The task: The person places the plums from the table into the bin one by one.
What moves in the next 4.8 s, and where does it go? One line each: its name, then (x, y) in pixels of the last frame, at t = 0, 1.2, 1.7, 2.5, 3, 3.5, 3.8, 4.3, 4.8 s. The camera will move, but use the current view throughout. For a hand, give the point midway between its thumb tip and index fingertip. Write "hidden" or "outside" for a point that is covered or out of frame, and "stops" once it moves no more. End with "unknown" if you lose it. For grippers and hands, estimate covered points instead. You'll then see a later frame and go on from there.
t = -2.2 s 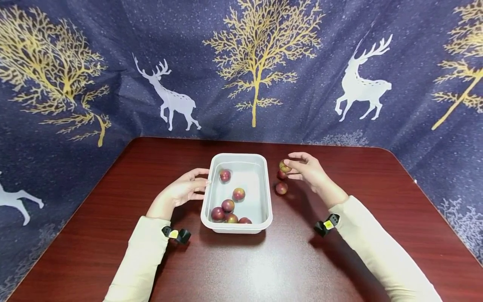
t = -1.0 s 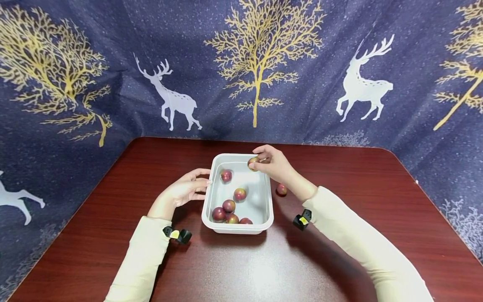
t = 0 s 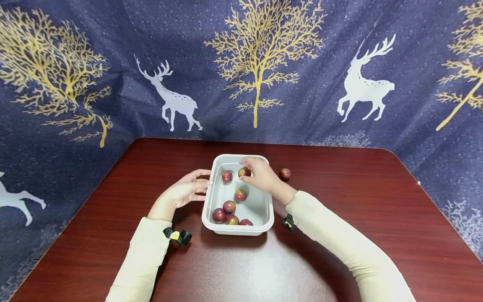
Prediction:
yellow-red plum: (244, 174) (245, 187) stops
right hand: (239, 171) (239, 172) (246, 162) (272, 158) (280, 159) (281, 164) (282, 166) (283, 171) (282, 172)

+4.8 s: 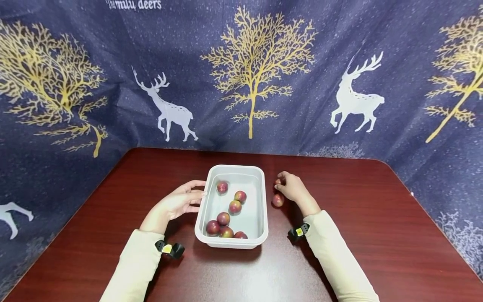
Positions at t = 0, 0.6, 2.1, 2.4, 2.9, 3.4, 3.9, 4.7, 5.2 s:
dark red plum: (279, 182) (275, 180) (262, 173) (253, 182) (239, 195) (233, 203) (235, 205) (253, 224) (253, 224)
right hand: (277, 181) (274, 178) (264, 168) (254, 177) (239, 192) (232, 201) (231, 204) (237, 191) (246, 181)

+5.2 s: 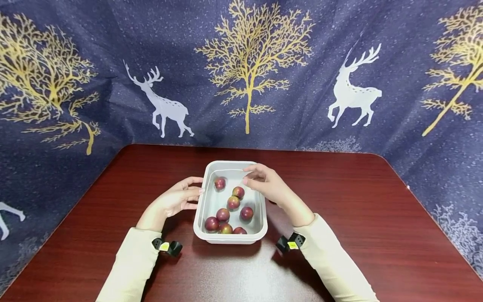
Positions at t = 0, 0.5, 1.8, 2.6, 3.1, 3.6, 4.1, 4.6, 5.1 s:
red plum: (275, 197) (275, 197) hidden (273, 194) (272, 192) (273, 185) (273, 177) (273, 167) (261, 162)
right hand: (243, 177) (257, 172) (268, 188) (274, 200) (272, 197) (270, 187) (271, 177) (272, 166) (259, 162)

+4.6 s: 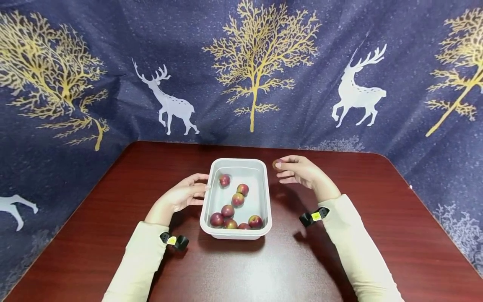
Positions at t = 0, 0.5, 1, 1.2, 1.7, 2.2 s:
red plum: (278, 165) (266, 160) (252, 165) (244, 168) (230, 182) (221, 197)
right hand: (277, 164) (264, 160) (249, 164) (242, 167) (227, 181) (226, 187)

